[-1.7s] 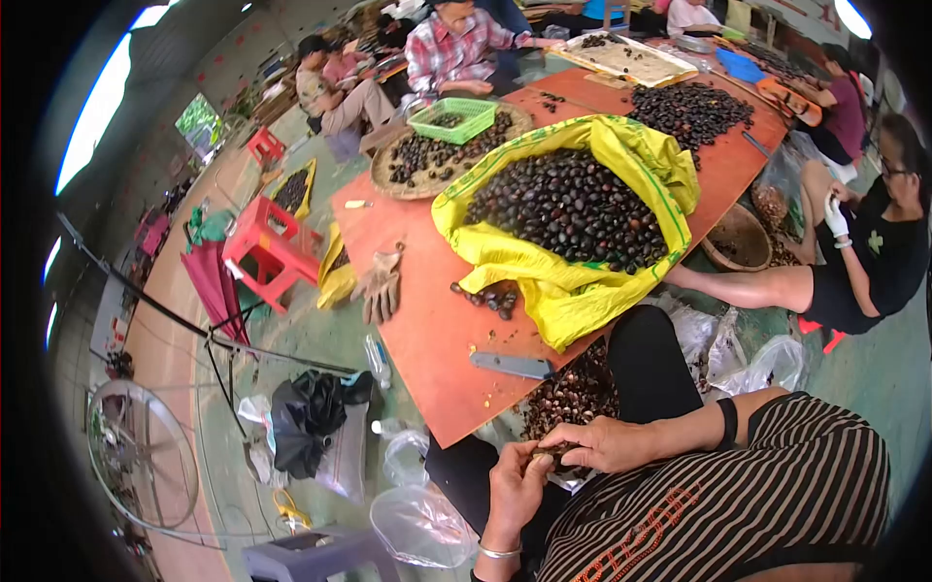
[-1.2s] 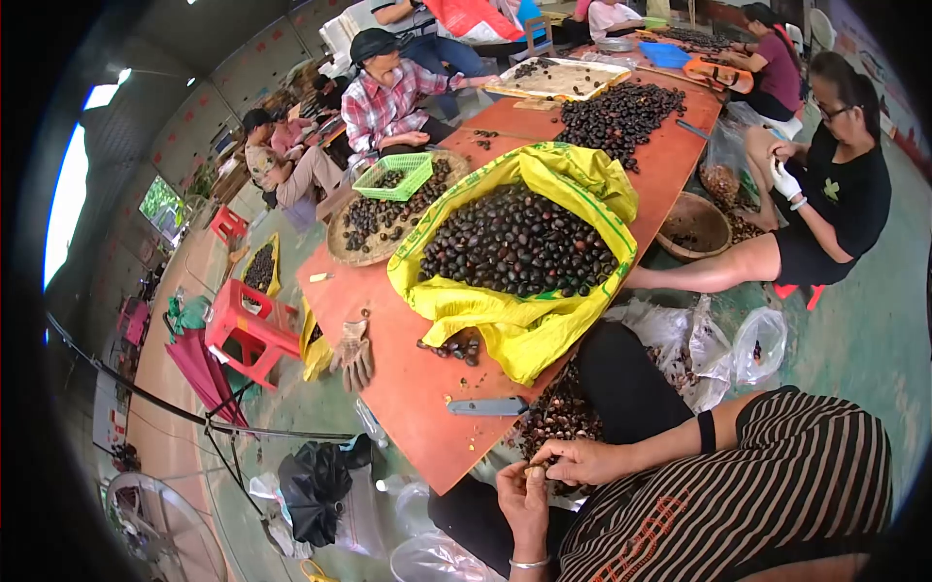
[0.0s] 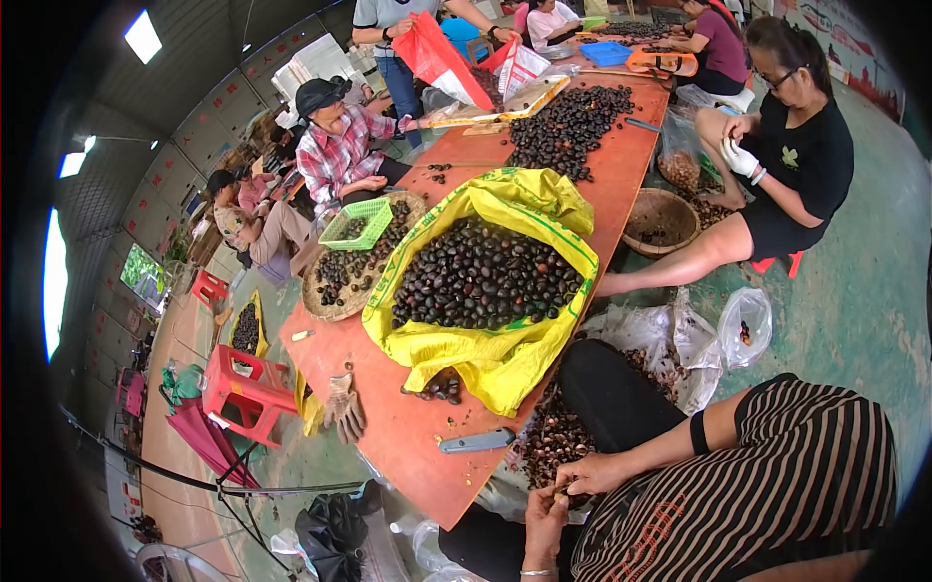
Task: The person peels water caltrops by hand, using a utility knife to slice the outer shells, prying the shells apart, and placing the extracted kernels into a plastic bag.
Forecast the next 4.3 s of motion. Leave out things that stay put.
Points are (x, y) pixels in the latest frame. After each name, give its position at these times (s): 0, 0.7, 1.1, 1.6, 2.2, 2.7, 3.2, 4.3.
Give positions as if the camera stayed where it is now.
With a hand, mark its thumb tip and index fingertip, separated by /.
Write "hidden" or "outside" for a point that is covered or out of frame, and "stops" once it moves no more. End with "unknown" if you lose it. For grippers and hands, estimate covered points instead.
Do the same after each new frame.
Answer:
partly peeled water caltrop: (558, 493) (559, 484) (559, 482) (555, 482) (552, 486) (545, 487) (537, 483) hidden
left hand: (566, 496)/(558, 490) (559, 487)/(559, 483) (558, 486)/(558, 481) (553, 483)/(550, 473) (545, 487)/(545, 483) (537, 483)/(535, 478) (533, 488)/(526, 475) outside
right hand: (567, 493)/(556, 487) (570, 486)/(562, 481) (571, 485)/(562, 481) (566, 480)/(554, 472) (566, 475)/(556, 468) (561, 466)/(561, 468) (562, 490)/(534, 475) (553, 469)/(551, 472)

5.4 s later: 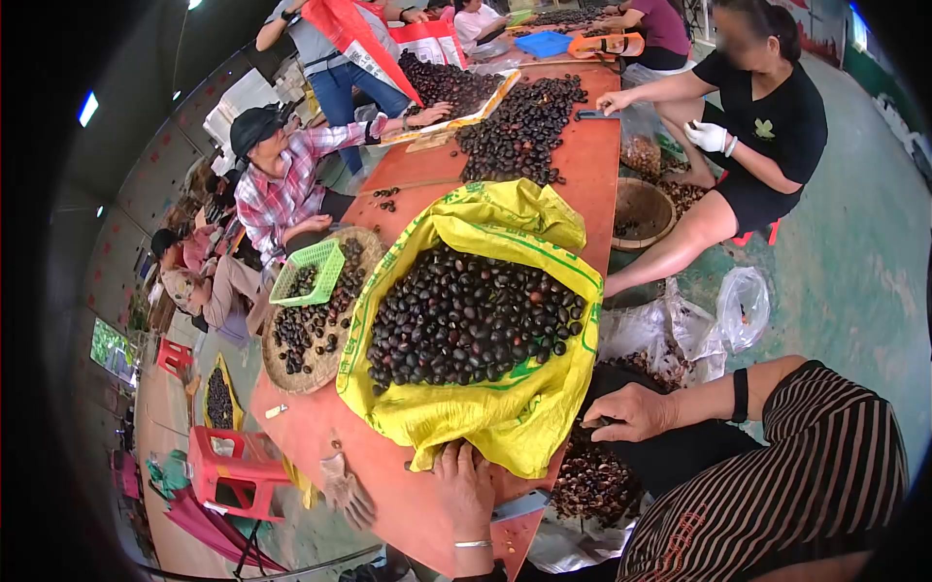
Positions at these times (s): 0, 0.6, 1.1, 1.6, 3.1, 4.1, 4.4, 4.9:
dark water caltrop: hidden hidden hidden hidden (514, 534) (549, 581) outside outside
left hand: (483, 462)/(468, 446) (481, 457)/(466, 439) (481, 455)/(466, 438) (481, 465)/(470, 451) (525, 541)/(498, 528) (554, 579)/(538, 573) outside outside
right hand: (597, 441)/(590, 422) (598, 435)/(590, 416) (597, 433)/(591, 415) (597, 432)/(591, 414) (575, 536)/(537, 523) (577, 581)/(549, 572) outside outside

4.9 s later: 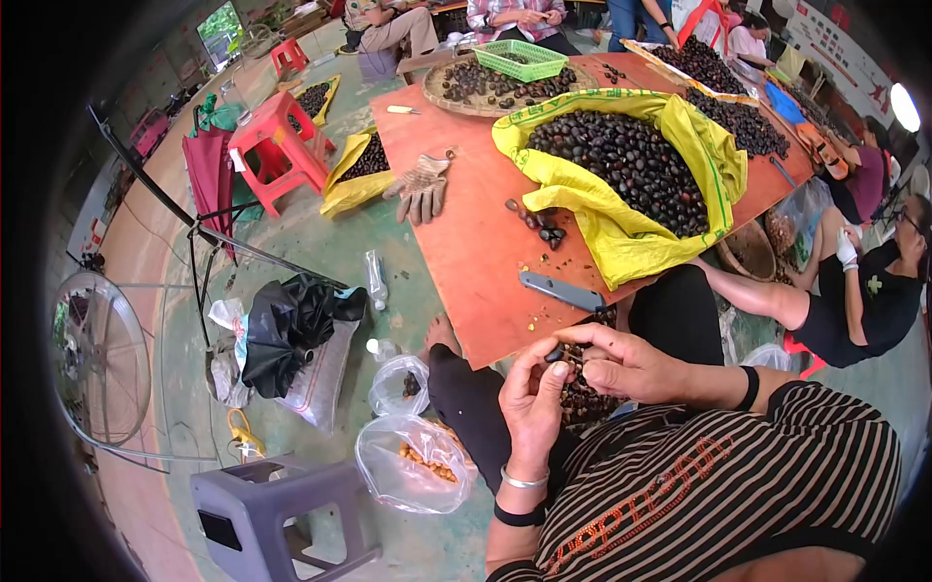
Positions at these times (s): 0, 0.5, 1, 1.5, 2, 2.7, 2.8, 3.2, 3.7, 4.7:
dark water caltrop: (556, 356) (583, 356) (594, 356) (596, 352) stops
left hand: (561, 364)/(547, 339) (576, 364)/(575, 344) (594, 360)/(588, 344) (598, 355)/(591, 339) stops
right hand: (590, 369)/(560, 336) (612, 372)/(583, 347) (611, 366)/(588, 345) (617, 363)/(592, 344) stops

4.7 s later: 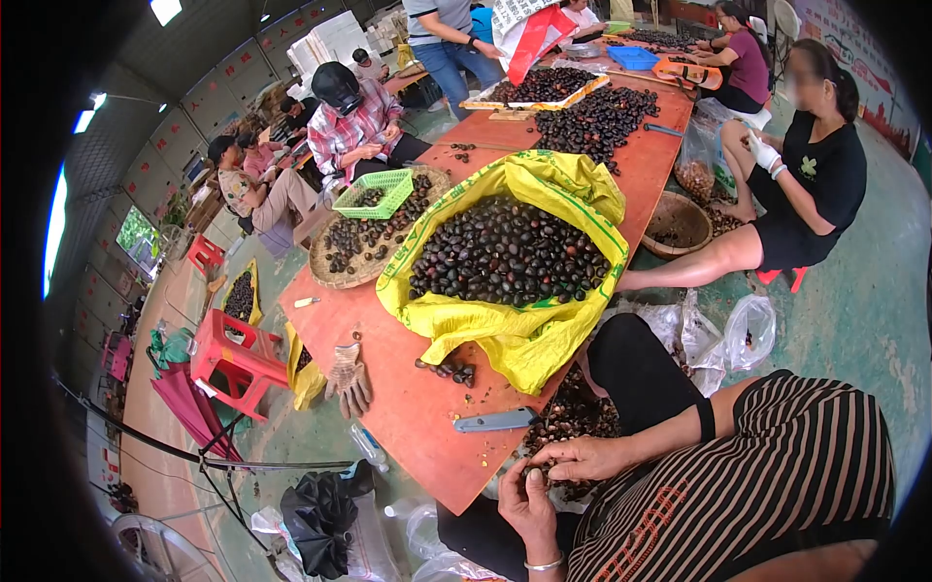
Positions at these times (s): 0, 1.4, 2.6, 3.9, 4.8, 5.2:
dark water caltrop: (534, 469) (541, 470) (539, 474) (501, 488) (518, 474) (525, 470)
left hand: (533, 471)/(527, 464) (544, 475)/(532, 467) (548, 476)/(532, 465) (513, 492)/(497, 483) (512, 479)/(514, 470) (521, 477)/(515, 464)
right hand: (552, 476)/(533, 469) (561, 471)/(532, 464) (569, 470)/(540, 457) (533, 492)/(500, 478) (556, 471)/(523, 459) (556, 478)/(524, 459)

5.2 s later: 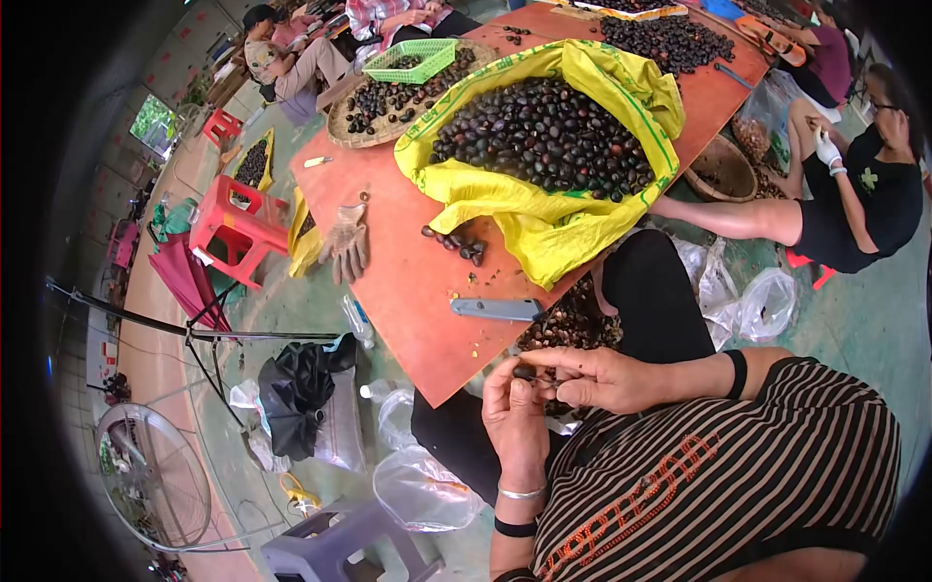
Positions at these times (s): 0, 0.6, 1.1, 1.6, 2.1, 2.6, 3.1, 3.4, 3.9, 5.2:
blue-grey utility knife: (497, 308) (497, 308) (497, 308) (486, 310) (491, 333) (502, 330) (501, 336) (486, 310) stops
dark water caltrop: (524, 372) (524, 376) (477, 353) (459, 344) (447, 345) (449, 343) (449, 342) (432, 348) (481, 357) (545, 371)
left hand: (518, 380)/(513, 363) (525, 382)/(513, 368) (480, 354)/(476, 344) (466, 344)/(459, 336) (453, 350)/(446, 340) (452, 346)/(444, 337) (451, 347)/(445, 339) (439, 350)/(434, 341) (481, 362)/(473, 344) (550, 380)/(539, 357)
right hand: (559, 391)/(525, 359) (560, 391)/(527, 368) (541, 358)/(522, 342) (511, 324)/(495, 299) (506, 338)/(492, 323) (514, 335)/(499, 322) (509, 342)/(498, 330) (497, 322)/(487, 302) (508, 366)/(482, 346) (578, 390)/(544, 357)

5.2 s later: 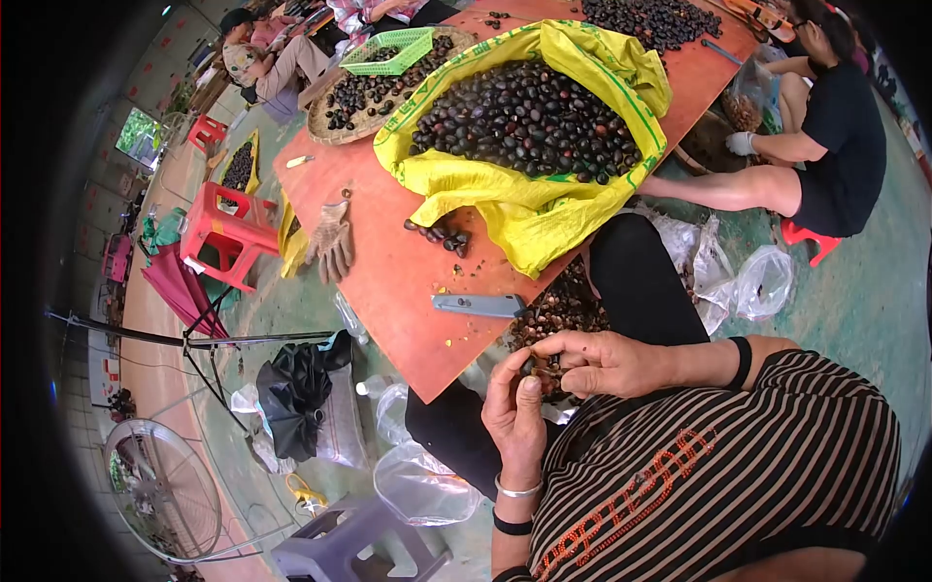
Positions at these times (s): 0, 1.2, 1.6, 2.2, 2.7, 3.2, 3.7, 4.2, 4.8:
dark water caltrop: (530, 367) (542, 365) (547, 355) (545, 358) (590, 365) (551, 360) stops
left hand: (535, 376)/(524, 352) (537, 375)/(522, 358) (543, 367)/(529, 354) (548, 363)/(534, 354) (579, 368)/(570, 360) (548, 362)/(535, 353) stops
right hand: (564, 385)/(528, 351) (566, 378)/(533, 349) (565, 367)/(536, 343) (563, 369)/(537, 353) (566, 345)/(548, 335) (568, 363)/(540, 351) (566, 355)/(548, 352) (569, 364)/(542, 350) (573, 367)/(541, 347)

